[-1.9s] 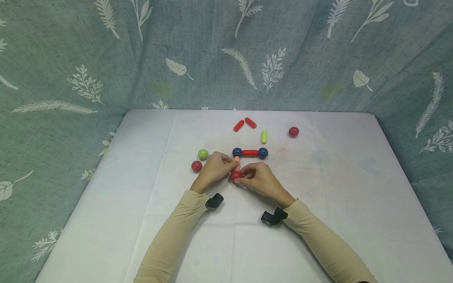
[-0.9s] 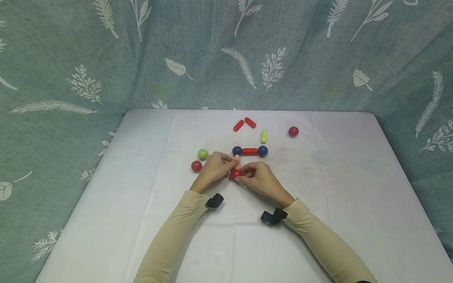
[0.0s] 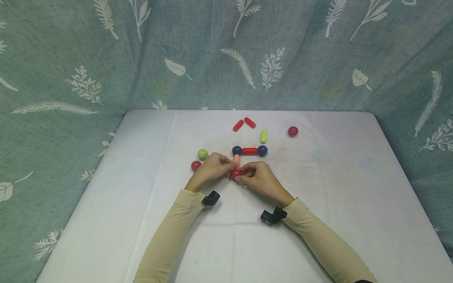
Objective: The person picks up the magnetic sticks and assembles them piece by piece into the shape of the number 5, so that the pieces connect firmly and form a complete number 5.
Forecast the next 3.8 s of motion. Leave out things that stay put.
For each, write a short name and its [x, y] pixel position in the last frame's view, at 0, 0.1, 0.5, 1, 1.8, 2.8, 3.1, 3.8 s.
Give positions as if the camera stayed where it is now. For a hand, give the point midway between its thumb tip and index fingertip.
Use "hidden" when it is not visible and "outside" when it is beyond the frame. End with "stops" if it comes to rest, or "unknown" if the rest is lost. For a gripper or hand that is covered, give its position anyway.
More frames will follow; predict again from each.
right hand: [229, 175] [230, 175] [229, 174] [241, 161] [265, 132] [259, 137] [256, 138] [257, 141]

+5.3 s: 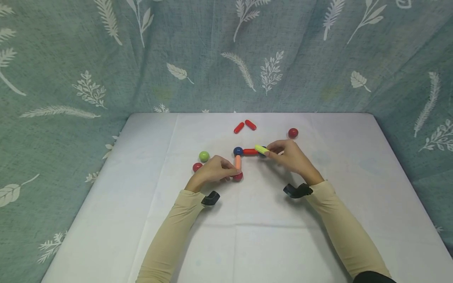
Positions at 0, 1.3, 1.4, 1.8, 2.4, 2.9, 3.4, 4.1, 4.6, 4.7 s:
yellow-green magnetic stick: [262, 150] [256, 168] [256, 169] [254, 172] stops
right hand: [257, 152] [251, 169] [251, 170] [249, 172] [247, 174] [246, 174] [246, 174] [247, 175] [254, 162] [257, 157]

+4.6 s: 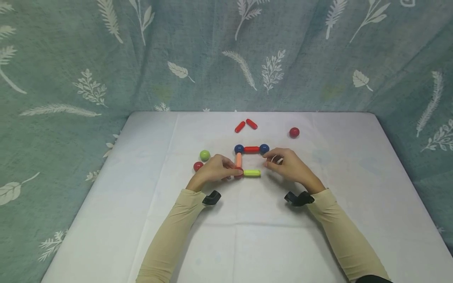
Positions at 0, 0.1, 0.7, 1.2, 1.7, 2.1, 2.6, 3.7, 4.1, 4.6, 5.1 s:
red magnetic ball: [294, 133] [294, 133] [294, 133] [294, 133] [294, 133] [294, 133] [295, 133] [290, 138] [284, 141] [282, 145] [276, 153]
right hand: [255, 161] [258, 157] [278, 131] [290, 128] [293, 131] [291, 132] [287, 132] [282, 138] [276, 140] [273, 142] [266, 153]

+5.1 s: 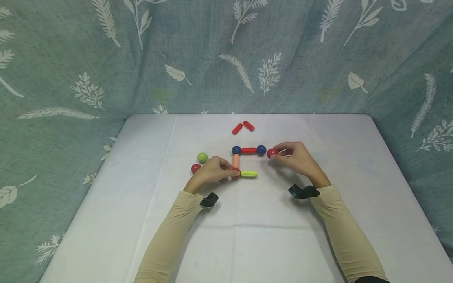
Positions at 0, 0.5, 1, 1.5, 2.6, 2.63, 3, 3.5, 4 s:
red magnetic ball: [273, 154] [268, 161] [266, 168] [265, 173] stops
right hand: [263, 154] [259, 162] [257, 168] [257, 173] [254, 175] [254, 175] [254, 174] [256, 161] [260, 130]

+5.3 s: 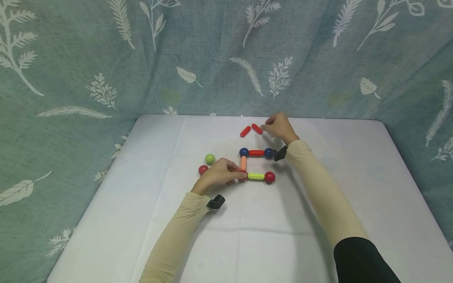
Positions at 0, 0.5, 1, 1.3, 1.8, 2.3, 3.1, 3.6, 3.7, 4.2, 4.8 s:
red magnetic stick: [257, 129] [257, 129] [256, 129] [257, 129] [257, 127] [262, 126] [280, 146] [279, 159] [280, 162] [279, 177] [275, 185]
right hand: [255, 126] [253, 128] [251, 132] [251, 133] [251, 130] [256, 129] [271, 148] [271, 162] [272, 164] [270, 179] [267, 187]

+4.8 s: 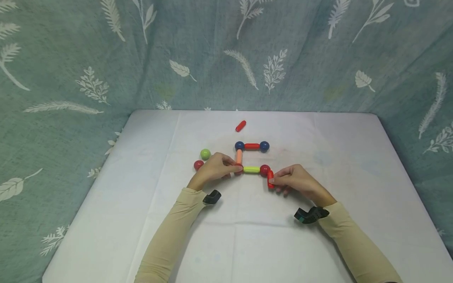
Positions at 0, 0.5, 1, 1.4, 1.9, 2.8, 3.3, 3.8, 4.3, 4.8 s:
left hand: [231, 169] [231, 168] [231, 168] [231, 168] [231, 168] [231, 167] [227, 162] [199, 144] [190, 157] [192, 166]

